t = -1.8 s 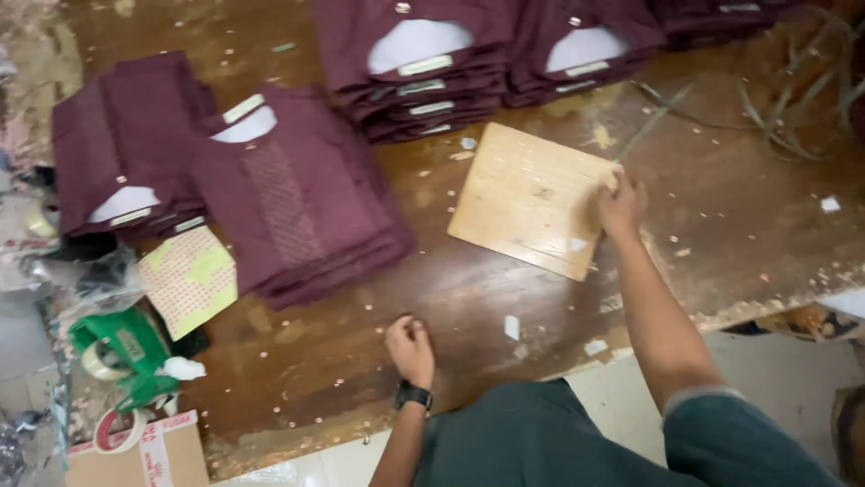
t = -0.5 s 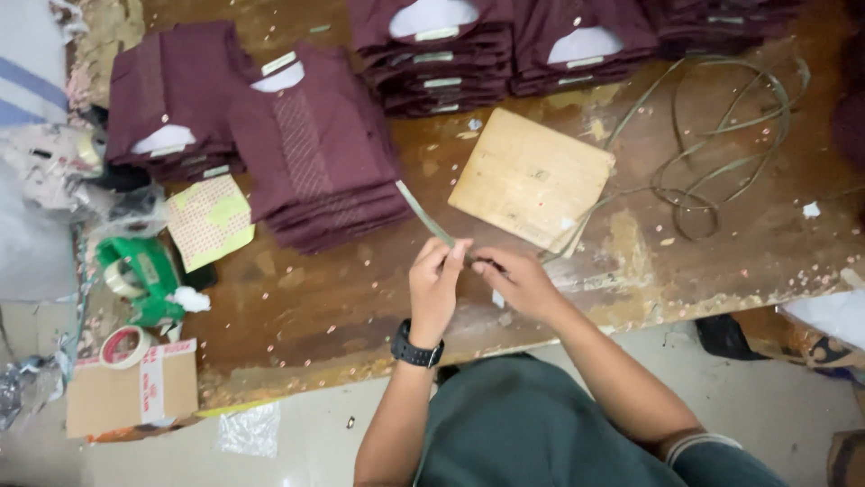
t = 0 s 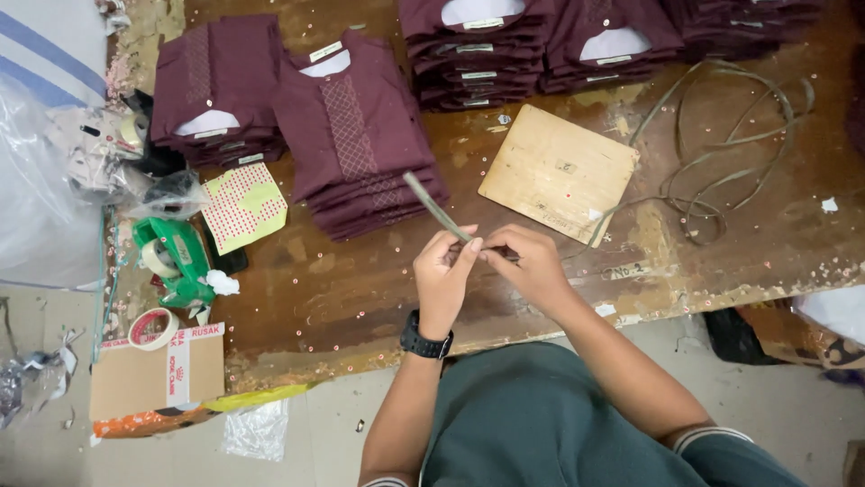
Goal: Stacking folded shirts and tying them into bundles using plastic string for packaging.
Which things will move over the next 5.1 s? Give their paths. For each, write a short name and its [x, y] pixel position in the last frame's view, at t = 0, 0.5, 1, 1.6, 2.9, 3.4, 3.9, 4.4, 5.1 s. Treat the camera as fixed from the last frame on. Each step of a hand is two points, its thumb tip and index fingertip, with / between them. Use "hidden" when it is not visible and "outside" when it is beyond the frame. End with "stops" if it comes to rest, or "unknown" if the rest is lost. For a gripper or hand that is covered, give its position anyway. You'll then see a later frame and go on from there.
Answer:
grey-green plastic string: [466, 241] [464, 241] [490, 246] [471, 231] [497, 241] [524, 235] [513, 239] [534, 245] [499, 258]
grey-green plastic string: [669, 200] [664, 208] [669, 203] [656, 172] [625, 219] [625, 219] [625, 219] hidden hidden
left hand: [478, 239]/[477, 226] [470, 237]/[465, 211] [498, 250]/[496, 240] [307, 253]/[307, 259] [502, 258]/[496, 235] [502, 251]/[506, 221] [488, 236]/[496, 225] [498, 257]/[493, 256] [500, 288]/[482, 240]
right hand: [481, 253]/[483, 248] [480, 260]/[480, 248] [485, 218]/[483, 220] [668, 151]/[673, 157] [499, 259]/[508, 235] [529, 219]/[568, 197] [534, 239]/[522, 222] [581, 243]/[574, 247] [497, 204]/[498, 171]

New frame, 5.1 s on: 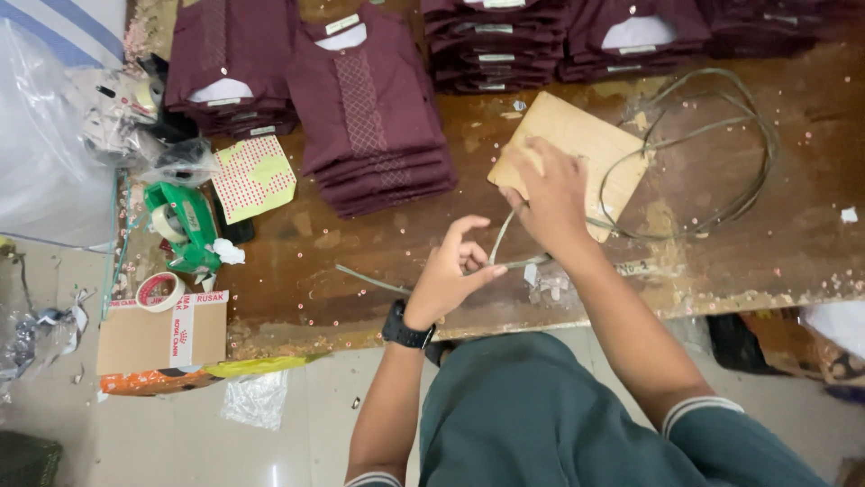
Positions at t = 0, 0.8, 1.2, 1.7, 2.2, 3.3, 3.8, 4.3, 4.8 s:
grey-green plastic string: [503, 243] [518, 250] [497, 199] [529, 240] [549, 238] [439, 220] [479, 177] [505, 204] [478, 184]
left hand: [501, 272]/[487, 224] [522, 272]/[519, 268] [488, 221]/[484, 212] [507, 243]/[511, 218] [484, 281]/[501, 267] [329, 266]/[344, 240] [473, 213]/[464, 204] [499, 225]/[500, 234] [470, 200]/[497, 196]
right hand: [505, 189]/[509, 155] [553, 163]/[537, 132] [502, 259]/[509, 224] [527, 253]/[523, 257] [668, 184]/[664, 187] [715, 144]/[709, 146] [806, 12]/[800, 45] [499, 26]/outside [484, 237]/[498, 190]

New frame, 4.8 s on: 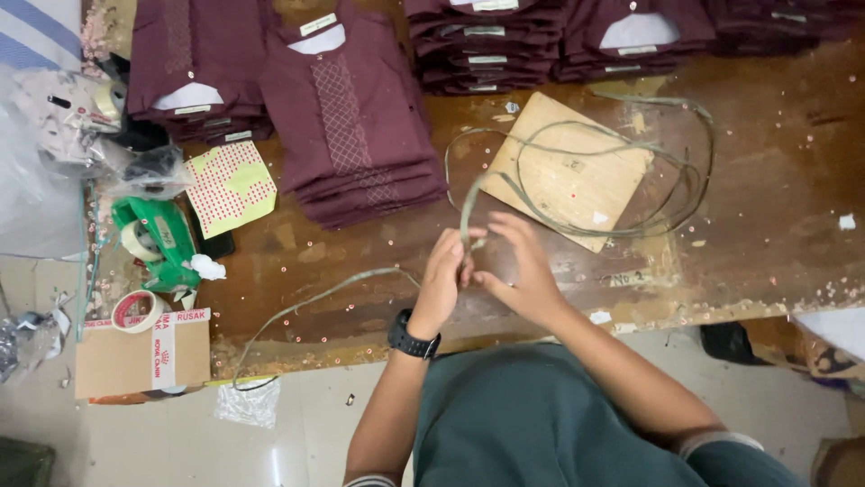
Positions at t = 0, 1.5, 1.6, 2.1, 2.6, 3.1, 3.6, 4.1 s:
grey-green plastic string: [466, 223] [503, 272] [486, 257] [511, 322] [443, 296] [443, 291] [465, 272] [479, 266]
grey-green plastic string: hidden hidden hidden hidden [514, 254] [508, 237] stops
left hand: [457, 241]/[486, 235] [499, 284]/[500, 291] [441, 273]/[455, 285] [482, 332]/[492, 337] [440, 274]/[460, 264] [476, 272]/[468, 286] [489, 285]/[493, 288] [492, 289]/[485, 279]
right hand: [474, 275]/[488, 225] [617, 220]/[592, 207] [680, 182]/[661, 172] [587, 118]/[561, 45] [527, 257]/[530, 230] [487, 300]/[485, 298] [497, 292]/[493, 298] [498, 283]/[491, 287]

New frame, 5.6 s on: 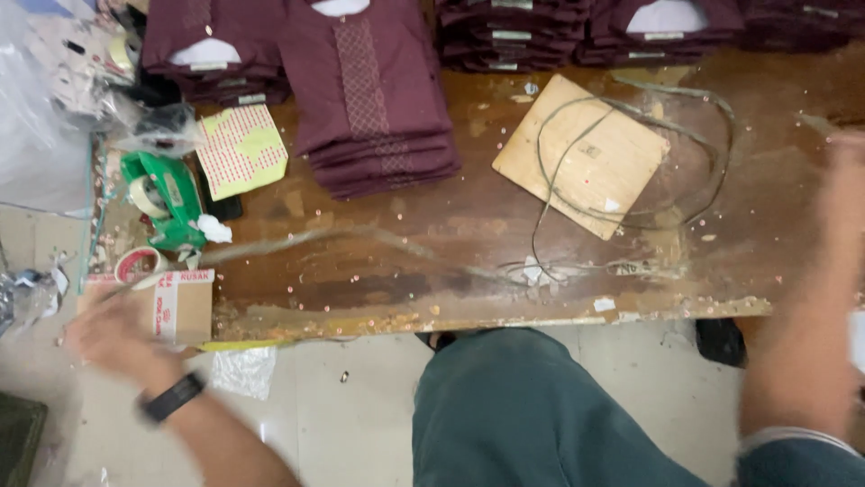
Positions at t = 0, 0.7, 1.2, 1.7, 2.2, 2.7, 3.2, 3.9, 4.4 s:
grey-green plastic string: [345, 233] [434, 247] [191, 229] [234, 123] [198, 141] stops
grey-green plastic string: [543, 264] [594, 239] [568, 254] [563, 241] [520, 217] [526, 210] [536, 201] [501, 277] [510, 254]
looped grey-green plastic string: [635, 149] [635, 149] [635, 149] [635, 149] [635, 149] [635, 149] [635, 149] [650, 130] [665, 122]
left hand: [87, 321]/[108, 296] [471, 262]/[467, 255] [138, 130]/[119, 98] [188, 153]/[156, 119] [449, 228]/[453, 197] [181, 200]/[188, 200] [181, 239]/[174, 245] [192, 313]/[177, 292] [393, 249]/[386, 232]
right hand: [794, 136]/[795, 123] [537, 247]/[536, 238] [558, 236]/[563, 239] [555, 230]/[559, 239] [515, 215]/[518, 209] [784, 222]/[769, 224] outside [680, 194]/[674, 202] [654, 204]/[655, 187]

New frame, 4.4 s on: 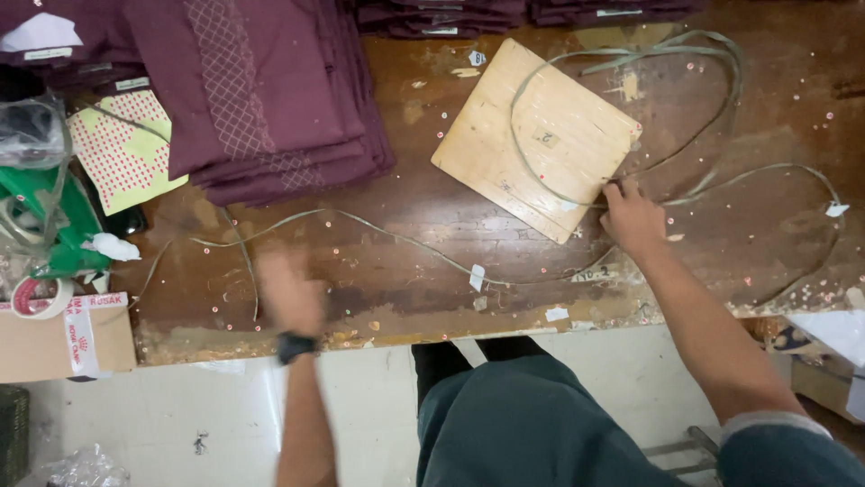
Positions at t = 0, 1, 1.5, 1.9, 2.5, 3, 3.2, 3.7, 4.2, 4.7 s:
grey-green plastic string: [466, 271] [466, 271] [362, 286] [323, 322] stops
looped grey-green plastic string: [624, 115] [660, 109] stops
stack of folded maroon shirts: [246, 74] [246, 74] [246, 74] [246, 74] [246, 74] [246, 74] [236, 64] [245, 66] [241, 57] [248, 59]
left hand: [307, 281]/[297, 262] [237, 177]/[222, 134] [326, 285]/[330, 262] [262, 266]/[255, 251] [209, 191]/[196, 181] [184, 194]/[182, 197] [178, 198]/[177, 197] [102, 179]/[178, 177] [167, 126]/[170, 124] [164, 129]/[162, 117]
right hand: [609, 215]/[611, 192] [325, 196]/[315, 174] [362, 313]/[361, 288] [290, 219]/[260, 186] [242, 182]/[193, 144] [256, 195]/[198, 146] [257, 176]/[212, 146] [235, 163]/[203, 145] [233, 200]/[194, 172] [341, 112]/[315, 121]

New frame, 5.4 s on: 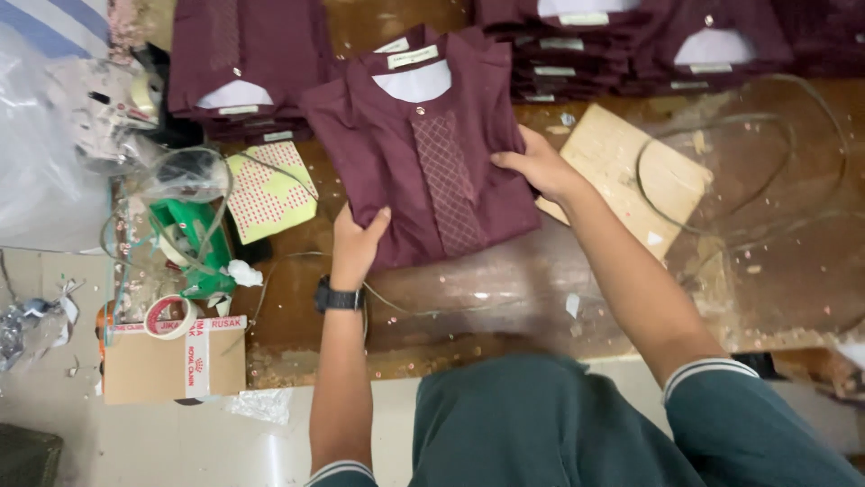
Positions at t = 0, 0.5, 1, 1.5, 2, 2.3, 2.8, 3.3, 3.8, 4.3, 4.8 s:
stack of folded maroon shirts: [430, 156] [589, 285] [567, 294] [561, 289] stops
stack of folded maroon shirts: [394, 223] [394, 223] [394, 223] [394, 223] [355, 145] [350, 138] [360, 132] [351, 128] [366, 124] [363, 120] [377, 165]
left hand: [388, 208]/[376, 189] [541, 323]/[533, 309] [530, 328]/[511, 307] [418, 271]/[406, 255] [370, 235]/[368, 226] [366, 231]/[366, 223] [359, 226]/[373, 225] [307, 164]/[348, 169] [367, 165]/[362, 159] [360, 172]/[352, 161] [380, 217]/[370, 189]
right hand: [488, 159]/[487, 128] [637, 303]/[635, 277] [619, 304]/[626, 284] [447, 236]/[433, 203] [425, 207]/[406, 180] [422, 202]/[409, 179] [426, 200]/[410, 178] [421, 191]/[412, 175] [410, 227]/[412, 214] [508, 127]/[481, 138] [441, 170]/[456, 149]

